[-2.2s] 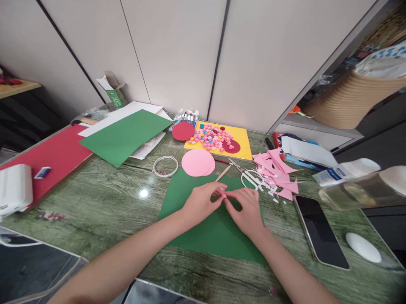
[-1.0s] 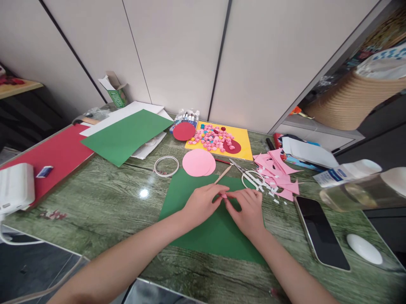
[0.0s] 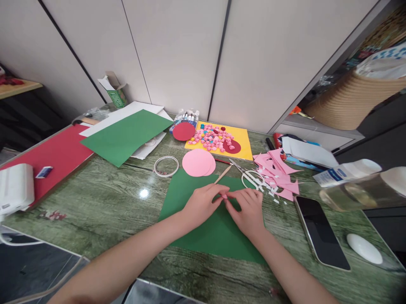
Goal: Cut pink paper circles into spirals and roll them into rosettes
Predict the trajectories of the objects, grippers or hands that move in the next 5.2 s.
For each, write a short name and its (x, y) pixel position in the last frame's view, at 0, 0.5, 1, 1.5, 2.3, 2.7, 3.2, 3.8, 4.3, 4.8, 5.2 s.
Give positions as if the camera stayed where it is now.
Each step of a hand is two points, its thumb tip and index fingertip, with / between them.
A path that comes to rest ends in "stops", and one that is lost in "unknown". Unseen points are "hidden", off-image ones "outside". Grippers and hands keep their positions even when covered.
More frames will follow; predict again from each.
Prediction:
small pink paper rosette: (225, 196) (226, 196) (227, 196) (228, 197) (234, 203) (234, 204) (235, 202) (233, 200) (232, 200) (232, 200) (231, 194)
left hand: (222, 199)/(229, 191) (224, 199)/(229, 191) (226, 198)/(230, 191) (227, 199)/(231, 191) (228, 205)/(235, 200) (228, 205)/(234, 204) (230, 208)/(232, 201) (227, 204)/(238, 197) (227, 203)/(236, 196) (227, 203)/(234, 199) (228, 197)/(231, 195)
right hand: (228, 199)/(228, 198) (228, 199)/(228, 197) (229, 198)/(230, 197) (230, 199)/(229, 197) (235, 201)/(238, 202) (237, 203)/(239, 202) (237, 202)/(239, 200) (235, 201)/(236, 200) (234, 200)/(236, 199) (235, 203)/(236, 200) (237, 195)/(237, 189)

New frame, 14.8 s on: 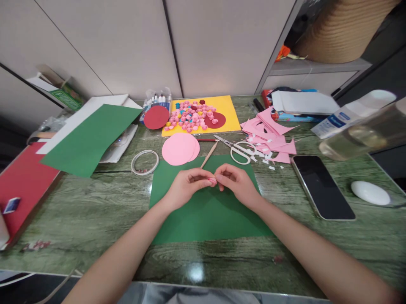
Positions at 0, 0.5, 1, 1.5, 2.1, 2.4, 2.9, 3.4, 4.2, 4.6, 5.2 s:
right hand: (216, 176)/(217, 179) (217, 176)/(218, 174) (215, 177)/(216, 180) (216, 182)/(216, 186) (217, 182)/(217, 185) (215, 182)/(217, 187) (216, 180)/(218, 188) (234, 159)/(233, 168) (225, 183)/(223, 175) (223, 187)/(217, 183) (224, 188)/(219, 186)

